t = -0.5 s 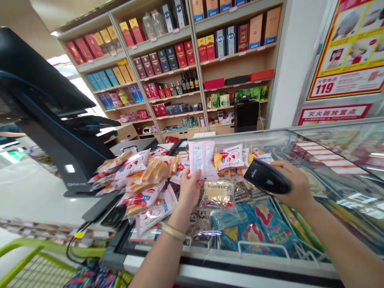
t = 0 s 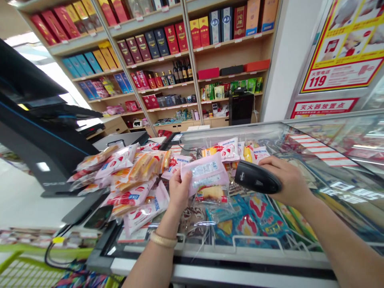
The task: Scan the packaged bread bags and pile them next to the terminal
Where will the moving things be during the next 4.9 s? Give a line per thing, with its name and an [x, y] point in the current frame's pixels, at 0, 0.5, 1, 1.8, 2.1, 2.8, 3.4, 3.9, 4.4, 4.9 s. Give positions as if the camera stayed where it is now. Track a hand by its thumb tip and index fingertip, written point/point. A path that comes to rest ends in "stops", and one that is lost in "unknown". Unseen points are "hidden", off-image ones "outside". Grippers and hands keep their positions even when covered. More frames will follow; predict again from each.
black barcode scanner: [257, 178] [258, 179] [272, 160] [270, 165] [268, 167] [267, 168] [259, 177] [255, 182] [272, 164] [271, 163]
pink bread bag: [205, 173] [206, 175] [239, 188] [240, 202] stops
pink bread bag: [117, 162] [117, 162] [117, 162] [117, 162] [125, 157] [161, 165] [197, 172] [199, 175] [219, 172] [229, 190]
left hand: [192, 170]/[191, 170] [194, 172]/[193, 170] [238, 204]/[243, 196] [136, 163]/[126, 152] [140, 167]/[130, 155] unknown
right hand: [261, 179]/[254, 172] [261, 179]/[254, 172] [270, 165]/[272, 162] [270, 170]/[270, 164] [268, 171]/[267, 166] [267, 172]/[266, 166] [262, 179]/[257, 173] [259, 185]/[253, 179] [267, 169]/[269, 163] [270, 167]/[271, 162]

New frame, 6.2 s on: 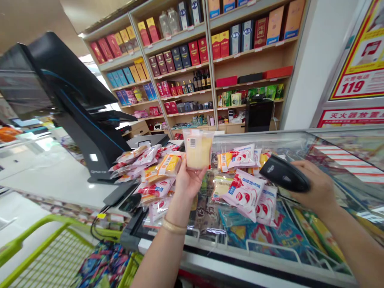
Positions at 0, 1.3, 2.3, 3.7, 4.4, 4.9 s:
black barcode scanner: [285, 174] [286, 174] [296, 168] [287, 173] [272, 186] [283, 177]
clear and orange toast bag: [198, 149] [228, 163] [248, 184] stops
clear and orange toast bag: [169, 166] [169, 166] [171, 163] [218, 159] [221, 157] [226, 161]
left hand: [185, 159]/[191, 153] [226, 174]/[222, 165] [190, 173]/[186, 159] [210, 161]/[213, 157] [210, 169]/[210, 156] [222, 175]/[222, 158]
right hand: [284, 178]/[283, 172] [283, 180]/[283, 172] [292, 172]/[297, 168] [285, 178]/[284, 171] [273, 189]/[267, 181] [281, 182]/[279, 174]

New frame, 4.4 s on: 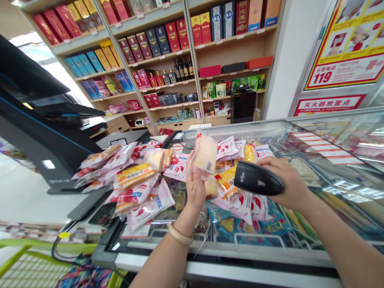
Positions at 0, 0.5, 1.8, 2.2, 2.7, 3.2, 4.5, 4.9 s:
black barcode scanner: [258, 179] [268, 168] [277, 162] [277, 161] [275, 162] [275, 167] [273, 169] [274, 165]
clear and orange toast bag: [205, 153] [210, 157] [235, 176] stops
pink bread bag: [178, 166] [178, 166] [184, 165] [186, 166] [184, 160] [178, 151] [200, 153] [213, 171]
left hand: [193, 167]/[193, 152] [207, 172]/[206, 154] [189, 177]/[184, 164] [196, 180]/[187, 166] [185, 170]/[189, 161] [166, 158]/[180, 153] [194, 168]/[196, 159] [216, 189]/[215, 163]
right hand: [258, 182]/[252, 174] [266, 174]/[264, 166] [272, 166]/[276, 161] [272, 166]/[276, 161] [271, 167]/[274, 162] [269, 171]/[272, 165] [269, 173]/[268, 167] [271, 169]/[273, 165]

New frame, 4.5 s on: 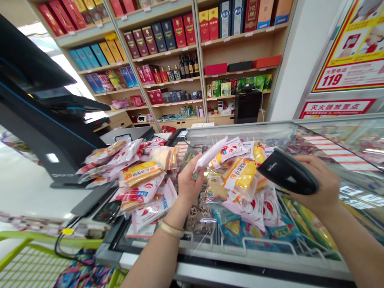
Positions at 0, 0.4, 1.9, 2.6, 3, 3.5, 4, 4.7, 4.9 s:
black barcode scanner: [287, 172] [287, 168] [282, 170] [297, 168] [288, 167] [305, 157] [301, 159] [296, 161] [295, 161]
pink bread bag: [211, 153] [224, 171] [218, 177] stops
clear and orange toast bag: [106, 152] [106, 152] [68, 138] [216, 148] [225, 153] [245, 166] stops
clear and orange toast bag: [142, 171] [142, 171] [142, 171] [142, 171] [142, 171] [142, 171] [142, 171] [147, 171] [156, 164]
left hand: [202, 168]/[203, 158] [224, 190]/[222, 164] [54, 142]/[78, 143] [200, 159]/[202, 157] [209, 164]/[209, 161] [224, 175]/[230, 165] [196, 171]/[195, 153] [146, 182]/[144, 162] [160, 169]/[157, 156]
right hand: [282, 176]/[282, 170] [284, 172]/[286, 168] [280, 171]/[283, 168] [288, 174]/[290, 165] [281, 173]/[282, 165] [290, 164]/[300, 159] [289, 166]/[301, 159] [285, 169]/[297, 161] [285, 169]/[297, 160]

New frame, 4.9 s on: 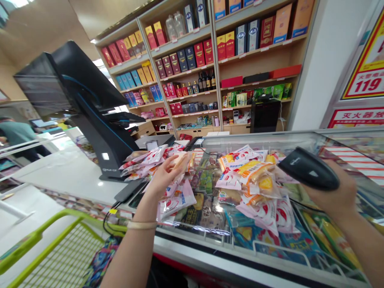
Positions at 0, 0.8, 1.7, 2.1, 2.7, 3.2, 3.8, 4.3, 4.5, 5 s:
black barcode scanner: [308, 169] [295, 182] [313, 169] [313, 167] [309, 173] [306, 175] [305, 177] [296, 180] [292, 180] [302, 175]
clear and orange toast bag: [179, 163] [224, 163] [249, 161] [254, 157] [258, 158] stops
pink bread bag: [155, 154] [155, 154] [155, 154] [155, 154] [158, 154] [161, 155] [216, 152] [224, 161] stops
left hand: [182, 168]/[179, 158] [222, 172]/[219, 164] [234, 168]/[244, 157] [241, 171]/[251, 159] [162, 156]/[151, 149] [159, 165]/[161, 154] [200, 154]/[204, 153] [213, 161]/[217, 160] [214, 161]/[218, 160] [218, 164]/[221, 155]
right hand: [297, 176]/[310, 168] [291, 184]/[289, 177] [303, 175]/[313, 169] [306, 173]/[316, 169] [300, 175]/[310, 172] [297, 177]/[306, 172] [297, 180]/[301, 174] [295, 182]/[294, 176] [295, 181]/[291, 176] [298, 179]/[298, 171]

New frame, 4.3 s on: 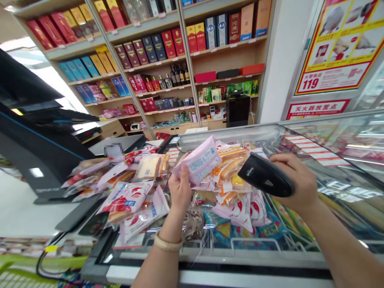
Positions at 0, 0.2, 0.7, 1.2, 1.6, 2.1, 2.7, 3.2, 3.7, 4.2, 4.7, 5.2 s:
black barcode scanner: [266, 175] [262, 175] [270, 169] [277, 158] [280, 158] [275, 161] [275, 162] [273, 166] [264, 172] [263, 170] [269, 166] [281, 156]
pink bread bag: [199, 161] [199, 162] [201, 159] [227, 160] [212, 168] [212, 168] [212, 168] [212, 168] [212, 168] [212, 168] [212, 168] hidden
pink bread bag: [127, 197] [127, 197] [127, 197] [127, 197] [127, 197] [135, 197] [133, 186] [171, 157] [193, 154] [193, 156] [196, 156] [227, 166]
left hand: [184, 165]/[190, 162] [185, 165]/[191, 162] [190, 167]/[194, 157] [235, 194]/[235, 166] [172, 186]/[168, 169] [144, 208]/[135, 190] [124, 199]/[127, 195] [176, 164]/[169, 159] [211, 166]/[196, 162] [211, 167]/[198, 163] [210, 167]/[204, 164] [210, 178]/[216, 155]
right hand: [265, 177]/[264, 171] [265, 176]/[261, 171] [267, 173]/[267, 165] [273, 163]/[278, 160] [273, 163]/[283, 161] [269, 166]/[277, 162] [268, 167]/[277, 163] [269, 170]/[273, 166] [261, 178]/[261, 172] [263, 178]/[260, 171] [264, 172]/[266, 165] [276, 163]/[282, 157]

